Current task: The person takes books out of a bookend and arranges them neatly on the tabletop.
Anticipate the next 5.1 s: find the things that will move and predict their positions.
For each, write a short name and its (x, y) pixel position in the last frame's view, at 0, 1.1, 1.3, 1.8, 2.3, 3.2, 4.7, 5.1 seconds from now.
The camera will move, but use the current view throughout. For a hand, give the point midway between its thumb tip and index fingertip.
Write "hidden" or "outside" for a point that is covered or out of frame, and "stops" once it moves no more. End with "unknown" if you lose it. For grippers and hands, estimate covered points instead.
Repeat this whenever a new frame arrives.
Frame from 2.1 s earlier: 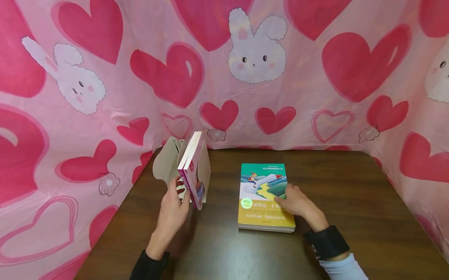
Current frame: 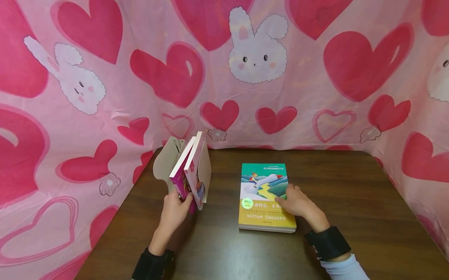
magenta book: (184, 177) (182, 179) (182, 180) (181, 181) (178, 184) (173, 191) (164, 202) (161, 206)
left hand: (188, 189) (189, 189) (188, 189) (185, 191) (183, 193) (175, 202) (164, 217) (161, 219)

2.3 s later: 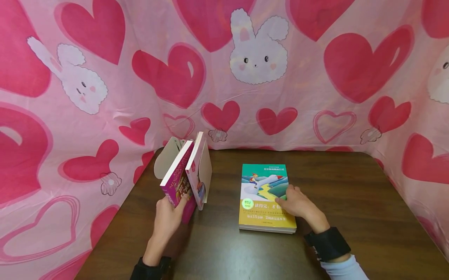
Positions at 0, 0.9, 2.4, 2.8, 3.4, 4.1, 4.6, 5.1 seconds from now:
magenta book: (179, 184) (174, 191) (165, 202) (162, 205) (161, 208) (167, 210) (170, 209) (175, 209)
left hand: (183, 193) (176, 202) (165, 216) (162, 218) (160, 221) (166, 222) (167, 220) (173, 220)

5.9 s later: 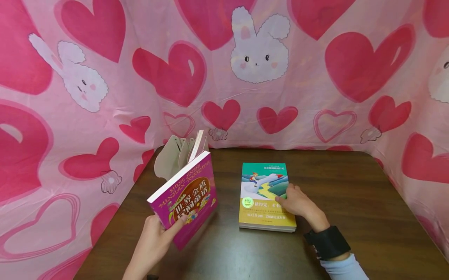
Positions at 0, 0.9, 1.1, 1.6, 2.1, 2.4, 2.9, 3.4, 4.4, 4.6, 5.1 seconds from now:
magenta book: (187, 201) (205, 192) (208, 191) (216, 188) (219, 184) (219, 181) (230, 179) (238, 182) (243, 182) (245, 181) (248, 179)
left hand: (185, 214) (201, 200) (204, 198) (212, 193) (214, 188) (214, 186) (223, 185) (229, 187) (230, 179) stops
right hand: (284, 195) (284, 195) (284, 195) (284, 194) (281, 183) (275, 179) (266, 177) (258, 176) (263, 178) (264, 177) (268, 176)

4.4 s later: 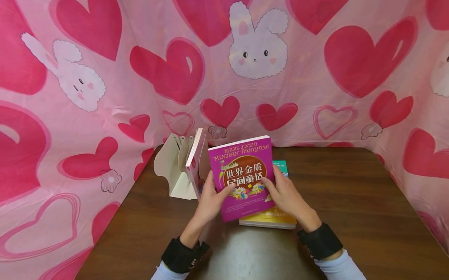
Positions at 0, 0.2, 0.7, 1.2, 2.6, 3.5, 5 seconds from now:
magenta book: (243, 180) (244, 179) (248, 177) (253, 175) (263, 181) (267, 186) (267, 188)
left hand: (229, 177) (224, 177) (227, 177) (228, 174) (238, 177) (244, 181) (247, 183)
right hand: (263, 175) (264, 175) (267, 174) (271, 173) (278, 179) (282, 185) (281, 188)

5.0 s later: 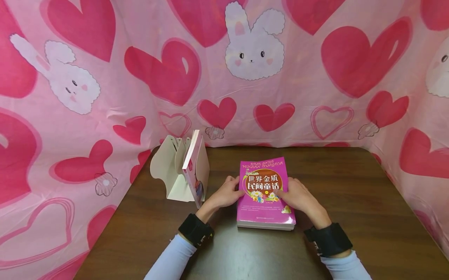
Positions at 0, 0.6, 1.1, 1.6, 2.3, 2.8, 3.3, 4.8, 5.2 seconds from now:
left hand: (245, 184) (245, 185) (243, 189) (234, 193) (210, 211) (190, 199) (198, 179) (198, 181) (196, 184)

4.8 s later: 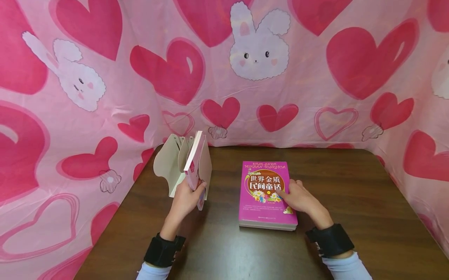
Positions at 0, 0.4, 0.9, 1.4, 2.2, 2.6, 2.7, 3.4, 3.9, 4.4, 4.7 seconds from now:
light pink book: (196, 171) (193, 172) (190, 177) (189, 180) (186, 187) (184, 190) (185, 192) (183, 200) (187, 202) (195, 199) (197, 194)
left hand: (201, 180) (199, 182) (195, 186) (192, 189) (189, 197) (187, 202) (187, 203) (186, 212) (188, 217) (194, 211) (196, 205)

